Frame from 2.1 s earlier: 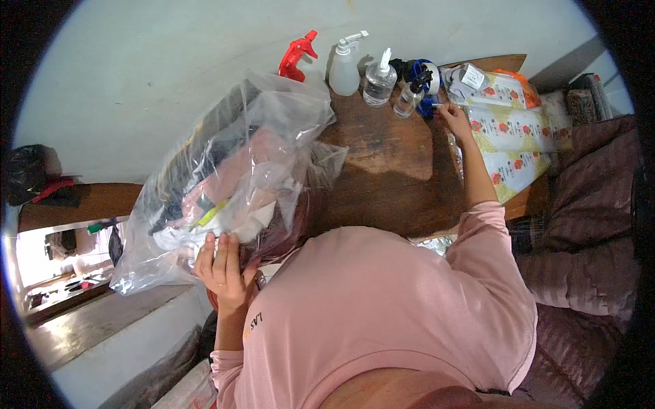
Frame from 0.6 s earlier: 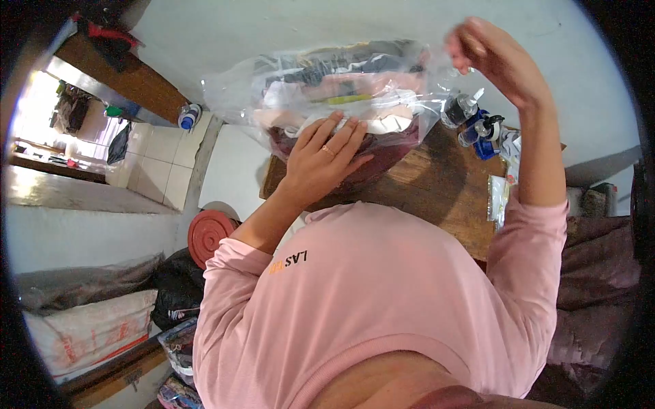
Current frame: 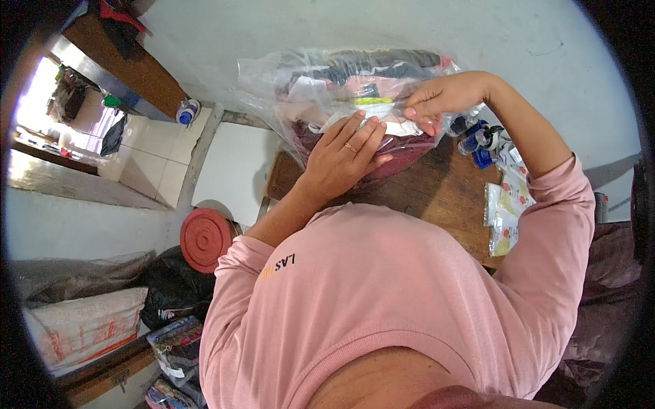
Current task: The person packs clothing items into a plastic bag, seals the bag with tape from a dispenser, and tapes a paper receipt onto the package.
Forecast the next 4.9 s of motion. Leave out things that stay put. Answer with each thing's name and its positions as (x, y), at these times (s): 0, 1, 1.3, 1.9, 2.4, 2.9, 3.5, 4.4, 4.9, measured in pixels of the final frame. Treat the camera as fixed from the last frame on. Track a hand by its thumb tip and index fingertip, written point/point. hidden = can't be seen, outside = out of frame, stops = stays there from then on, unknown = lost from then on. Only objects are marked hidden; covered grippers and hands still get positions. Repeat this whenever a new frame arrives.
clear plastic bag of folded clothes: (363, 110) (370, 102) (389, 105) (399, 103) (401, 104) (403, 103) (386, 98) (365, 116) (348, 113)
strip of clear tape: hidden hidden hidden hidden hidden (493, 170) (494, 187) (408, 95) (395, 87)
left hand: (386, 157)/(386, 127) (383, 159)/(384, 129) (385, 159)/(386, 128) (389, 151)/(392, 120) (389, 150)/(391, 120) (388, 151)/(394, 119) (387, 154)/(391, 123) (329, 128)/(341, 103) (282, 147)/(298, 123)
right hand: (405, 115)/(428, 130) (413, 129)/(445, 129) (542, 92)/(535, 102) (487, 153)/(488, 161) (490, 156)/(491, 159) (501, 178)/(494, 178) (503, 179)/(499, 183) (415, 67)/(413, 92) (402, 59)/(396, 84)

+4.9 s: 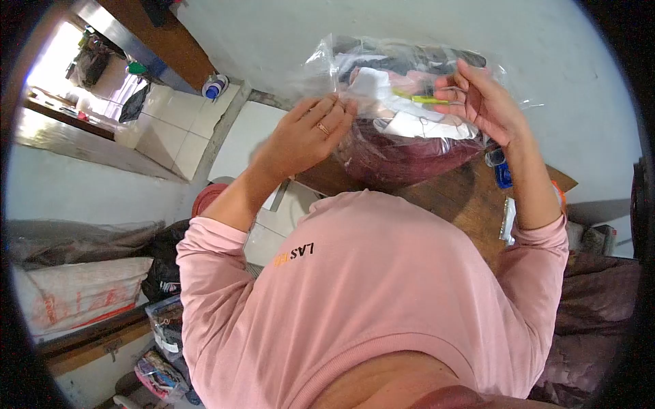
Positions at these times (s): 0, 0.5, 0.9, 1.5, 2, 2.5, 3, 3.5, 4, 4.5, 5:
clear plastic bag of folded clothes: (404, 106) (399, 100) (399, 102) (405, 99) (411, 103) (453, 111) (464, 118) (468, 120) (469, 112) (467, 107) (467, 103)
strip of clear tape: (453, 90) (376, 112) (369, 115) hidden hidden hidden hidden hidden hidden hidden hidden
left hand: (332, 129)/(353, 107) (334, 127)/(352, 109) (341, 129)/(367, 116) (339, 130)/(369, 119) (326, 25)/(323, 18) (414, 157)/(417, 102) (479, 151)/(491, 119) (483, 133)/(476, 92) (479, 142)/(484, 127) (463, 151)/(470, 130) (478, 155)/(480, 140)
right hand: (463, 64)/(454, 87) (385, 113)/(410, 129) (383, 114)/(412, 128) (433, 101)/(440, 78) (408, 169)/(428, 115) (492, 189)/(525, 146) (503, 163)/(500, 151) (496, 159)/(495, 142) (494, 158)/(497, 136) (487, 157)/(484, 149) (483, 164)/(486, 156)

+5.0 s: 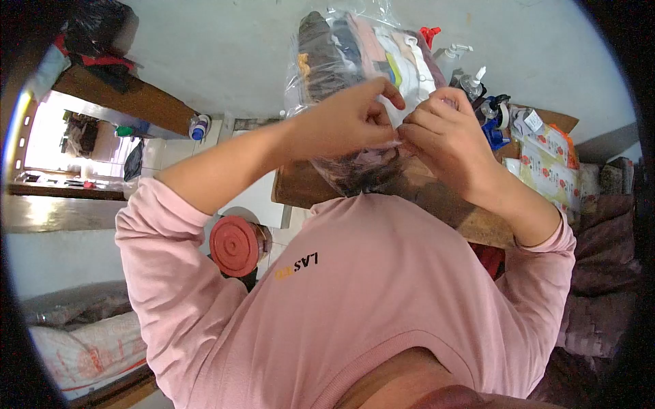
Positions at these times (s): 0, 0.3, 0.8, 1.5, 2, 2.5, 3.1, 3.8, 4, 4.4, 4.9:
clear plastic bag of folded clothes: (366, 87) (364, 86) (364, 86) (362, 92) (364, 98) (364, 93) (358, 89) stops
blue tape dispenser: (495, 126) (495, 126) (495, 126) (495, 126) (495, 126) (495, 126) (495, 126) (497, 130) (496, 133) (498, 142) (499, 143)
left hand: (398, 141)/(402, 121) (383, 144)/(374, 130) (396, 136)/(408, 106) (378, 146)/(369, 131) (345, 150)/(327, 138) (364, 156)/(390, 120) (379, 140)/(401, 107) (381, 114)/(399, 108) stops
right hand: (411, 148)/(412, 138) (414, 139)/(416, 128) (413, 136)/(414, 132) (420, 134)/(419, 121) (417, 125)/(428, 122) (426, 122)/(437, 116) (524, 135)/(525, 134) (491, 132)/(490, 139) (492, 139)/(492, 147) (502, 149)/(506, 154) (504, 176)/(499, 177)

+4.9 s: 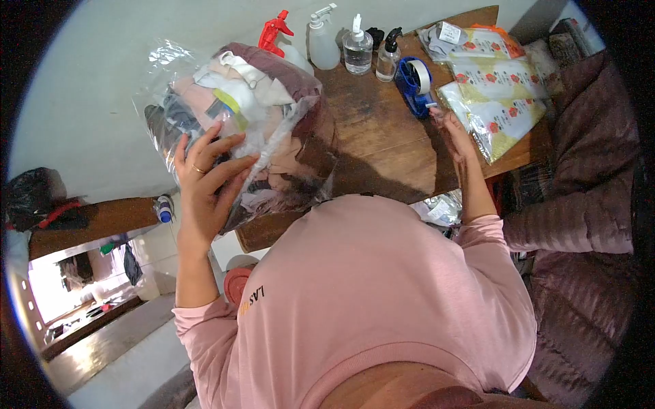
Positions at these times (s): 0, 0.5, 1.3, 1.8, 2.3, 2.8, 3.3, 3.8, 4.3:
blue tape dispenser: (414, 86) (407, 88) (407, 88) (407, 88) (407, 88) (419, 93) (426, 104) stops
strip of clear tape: (436, 112) (443, 120) (253, 145) (264, 149) hidden hidden hidden hidden hidden
left hand: (243, 173)/(252, 159) (243, 175)/(251, 160) (243, 176)/(248, 163) (246, 172)/(252, 159) (244, 172)/(251, 154) (398, 173)/(404, 156) (421, 138)/(415, 128) (419, 129)/(409, 125) (424, 135)/(419, 139)
right hand: (442, 114)/(437, 118) (436, 120)/(444, 123) (258, 139)/(281, 164) (266, 149)/(297, 165) (356, 156)/(374, 155) (415, 114)/(427, 114) (433, 113)/(431, 121) (432, 160)/(428, 169) (430, 165)/(428, 173)

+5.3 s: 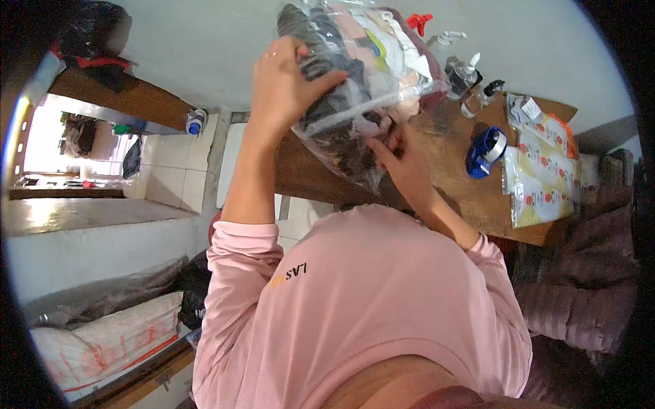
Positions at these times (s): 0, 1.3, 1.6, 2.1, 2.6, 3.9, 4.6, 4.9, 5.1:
clear plastic bag of folded clothes: (358, 87) (328, 98) (315, 102) (307, 109) (311, 108) (308, 95) (304, 89) (307, 89) (311, 90)
left hand: (330, 73)/(298, 56) (229, 112)/(219, 98) (311, 169)/(312, 117) (296, 169)/(290, 130) (288, 130)/(272, 79) (296, 153)/(289, 136) (326, 128)/(325, 98) (319, 143)/(308, 127) (322, 137)/(307, 130)
right hand: (376, 146)/(390, 146) (414, 104)/(407, 88) (366, 143)/(341, 98) (327, 149)/(319, 133) (329, 119)/(319, 81) (338, 125)/(337, 114) (344, 129)/(341, 122) (340, 122)/(347, 112) (361, 121)/(366, 107)

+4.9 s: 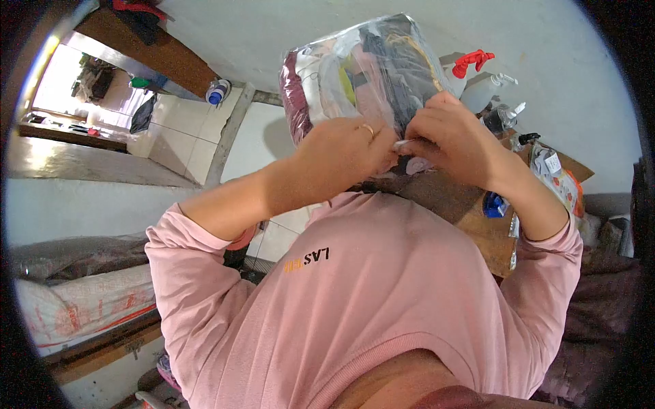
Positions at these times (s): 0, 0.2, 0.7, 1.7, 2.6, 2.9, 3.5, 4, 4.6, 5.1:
clear plastic bag of folded clothes: (363, 94) (367, 97) (365, 95) (364, 88) (367, 86) (372, 87) (403, 99) (425, 120) stops
left hand: (385, 163)/(378, 144) (392, 158)/(375, 145) (389, 144)/(387, 119) (389, 159)/(380, 141) (369, 168)/(388, 144) (382, 176)/(413, 138) (428, 142)/(434, 100) (421, 111)/(434, 102) stops
right hand: (413, 149)/(423, 141) (432, 154)/(441, 141) (413, 154)/(410, 139) (415, 147)/(423, 136) (419, 132)/(439, 132) (441, 142)/(451, 133) (534, 132)/(529, 124) (506, 207)/(503, 211) (508, 208)/(510, 211) (502, 236)/(499, 234)

